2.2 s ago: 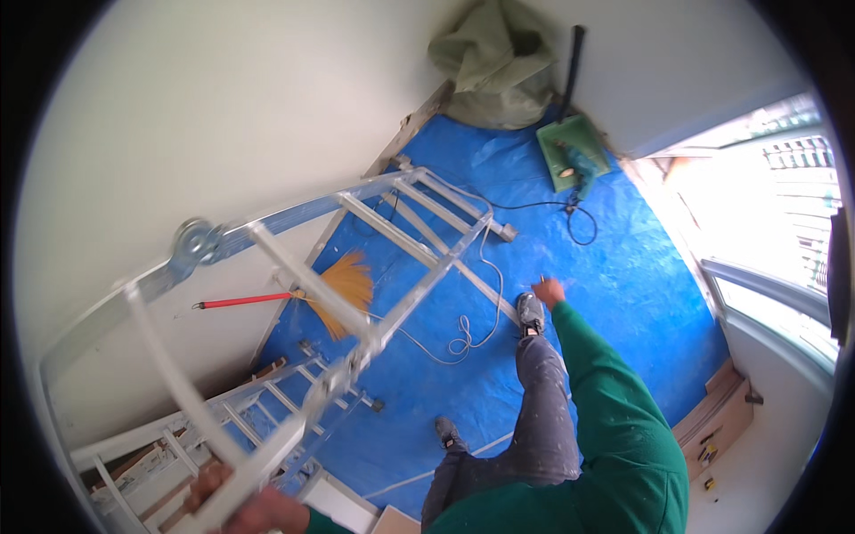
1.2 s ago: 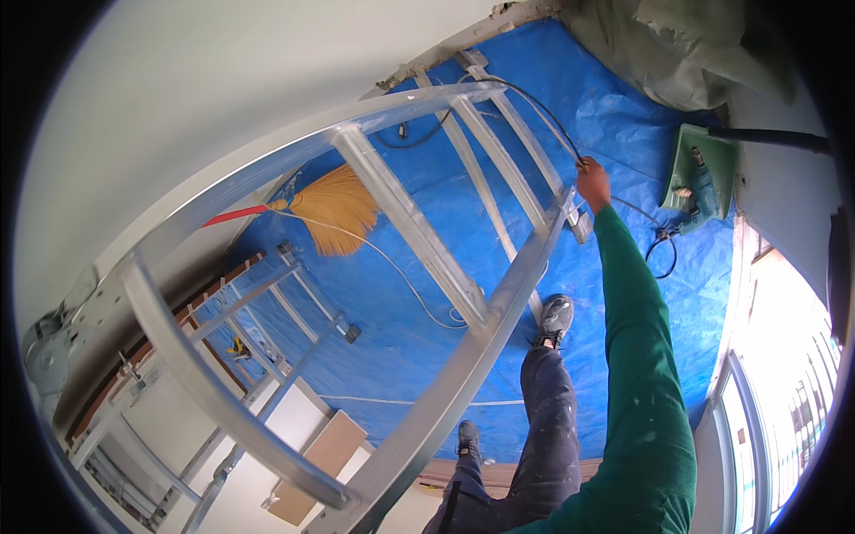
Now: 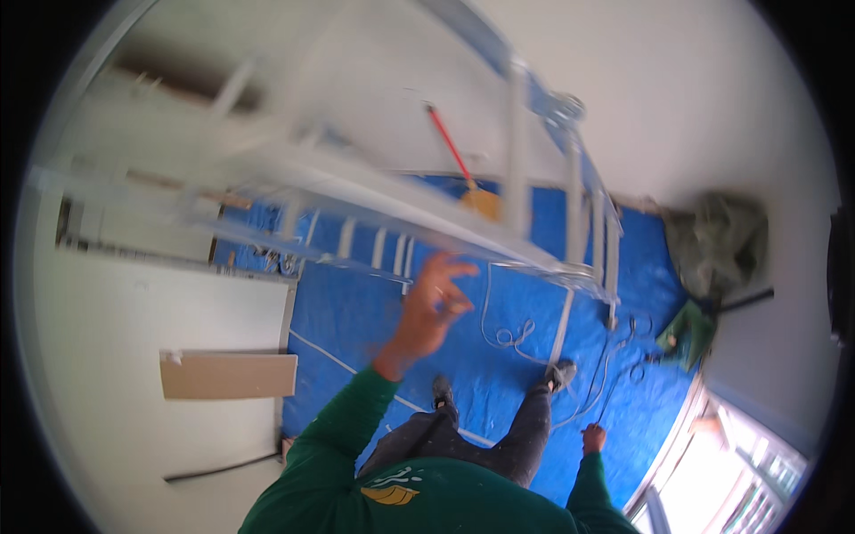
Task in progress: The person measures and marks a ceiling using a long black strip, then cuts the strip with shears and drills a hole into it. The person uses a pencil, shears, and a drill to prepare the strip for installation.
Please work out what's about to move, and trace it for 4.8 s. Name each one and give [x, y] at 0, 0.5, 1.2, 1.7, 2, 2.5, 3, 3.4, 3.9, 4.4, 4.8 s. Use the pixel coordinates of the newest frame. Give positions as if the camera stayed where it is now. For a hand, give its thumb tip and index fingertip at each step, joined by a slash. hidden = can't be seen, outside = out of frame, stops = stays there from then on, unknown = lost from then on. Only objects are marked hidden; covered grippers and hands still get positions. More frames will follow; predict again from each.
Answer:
aluminium folding ladder: [414, 187] [414, 187] [414, 187] [414, 187] [414, 187] [414, 187] [414, 187] [414, 187] [394, 145] [344, 161] [287, 173]
wooden door with newspaper on one side: [160, 133] [160, 133] [160, 133] [160, 133] [200, 151] [189, 177] [192, 195] stops
left hand: [456, 297]/[460, 275] [308, 372]/[312, 370] [282, 236]/[289, 240] [260, 168]/[257, 163] [272, 149]/[264, 136] [239, 203]/[235, 194] [229, 241]/[224, 236] [241, 234]/[235, 229] [350, 246]/[368, 256] [301, 214]/[325, 237] [287, 220]/[302, 229]
right hand: [584, 430]/[588, 432] [512, 406]/[514, 402] [186, 196]/[217, 152] [176, 191]/[201, 192] [149, 241]/[198, 186] [148, 250]/[184, 192] [137, 223]/[181, 200] [140, 223]/[188, 187] unknown

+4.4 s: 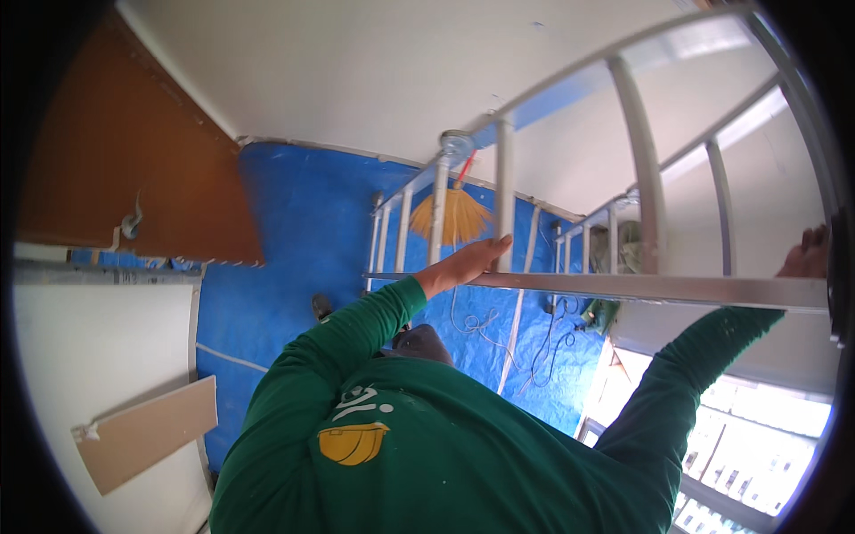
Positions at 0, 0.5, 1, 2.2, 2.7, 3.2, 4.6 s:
aluminium folding ladder: [588, 207] [576, 207] [604, 207] [559, 224] [618, 324] [618, 324] hidden
brown rectangular board: [147, 431] [147, 431] [147, 431] [147, 431] [147, 431] [147, 431] [184, 445]
left hand: [503, 236]/[506, 262] [490, 241]/[486, 251] [470, 232]/[468, 240] [445, 209]/[447, 216] [424, 436]/[417, 438] [505, 474]/[508, 475] outside
right hand: [828, 246]/[827, 237] [830, 240]/[830, 233] [821, 247]/[825, 230] [764, 206]/[774, 199] [618, 216]/[623, 208] [505, 344]/[503, 339] outside

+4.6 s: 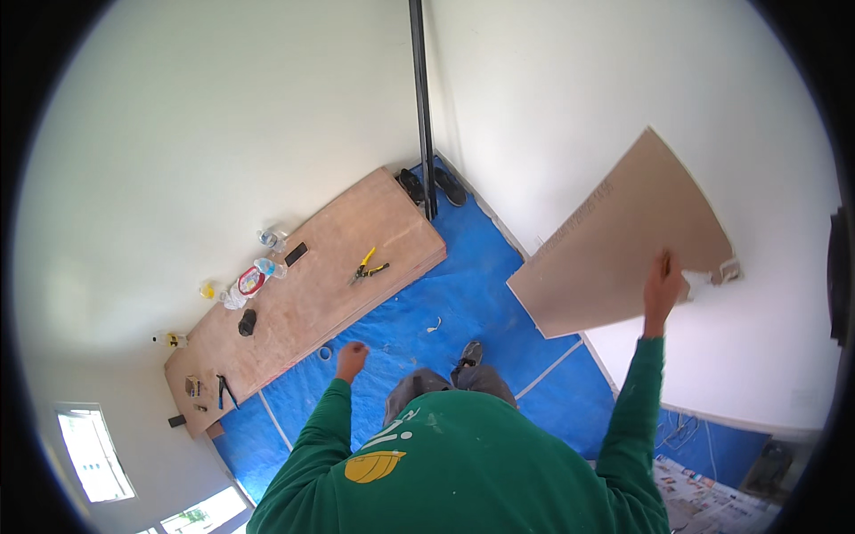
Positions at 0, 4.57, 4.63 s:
brown rectangular board: [621, 247] [617, 173] [617, 173]
yellow pencil: [665, 266] outside outside
left hand: [369, 349]/[363, 347] [465, 29]/[465, 26] [469, 28]/[470, 26]

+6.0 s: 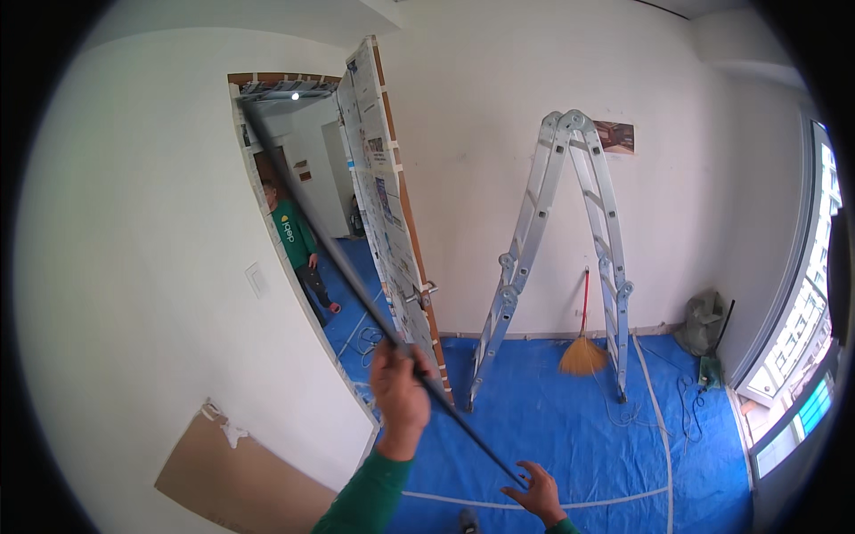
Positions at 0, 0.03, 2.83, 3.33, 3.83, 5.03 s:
wooden door with newspaper on one side: [387, 214] [387, 214] [374, 228] stops
long black strip: [387, 334] [407, 325] hidden hidden [565, 98] [546, 88]
left hand: [396, 355]/[393, 339] [419, 340]/[417, 324] [428, 294]/[419, 288] [452, 263]/[446, 260] [524, 208]/[530, 206] [527, 231]/[531, 232]

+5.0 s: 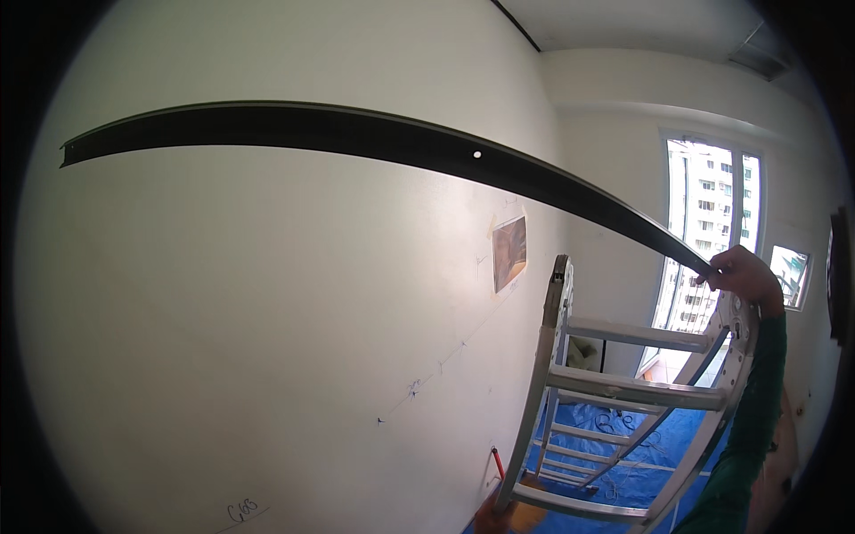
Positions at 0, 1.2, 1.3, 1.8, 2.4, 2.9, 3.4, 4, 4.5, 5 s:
long black strip: [468, 160] [512, 411] [532, 415] [482, 448] [182, 386] [296, 423] [302, 26] outside outside outside
left hand: [509, 503]/[506, 494] [506, 513]/[505, 493] [517, 490]/[511, 461] [536, 443]/[529, 424] [534, 359]/[526, 350] [519, 307]/[516, 299] unknown
right hand: [711, 285]/[702, 278] [709, 304]/[699, 293] [709, 306]/[697, 295] [712, 310]/[704, 299] [709, 331]/[700, 326] [700, 358]/[696, 361] [572, 111]/[571, 114] outside outside outside

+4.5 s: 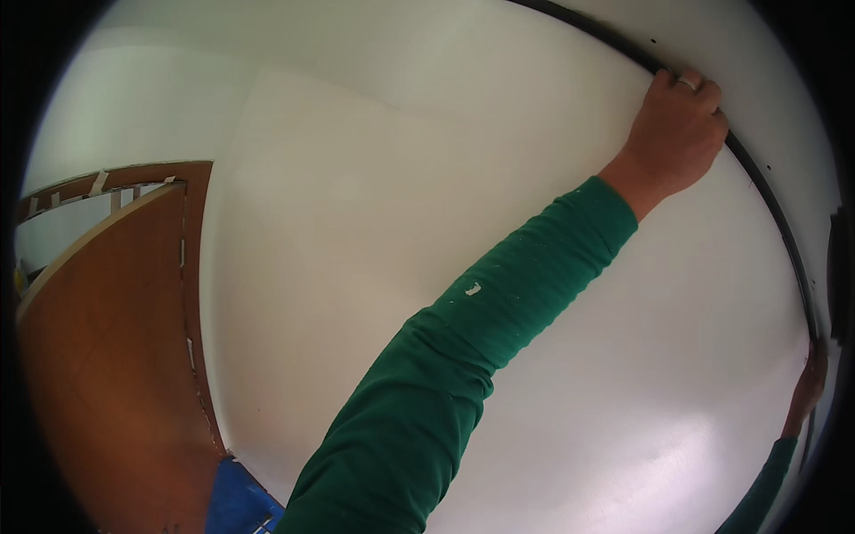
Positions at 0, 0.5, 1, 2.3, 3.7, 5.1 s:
long black strip: [735, 147] [742, 149] [734, 157] [725, 135] [769, 211] [766, 206]
left hand: [702, 126]/[700, 127] [700, 117]/[697, 123] [690, 108]/[682, 99] [752, 201]/[742, 195] [749, 181]/[751, 180] [748, 179]/[747, 176]
right hand: [813, 353]/[821, 340] [814, 344]/[822, 336] [806, 328]/[808, 338] [812, 336]/[815, 325] [787, 258]/[791, 244] [784, 247]/[784, 246]

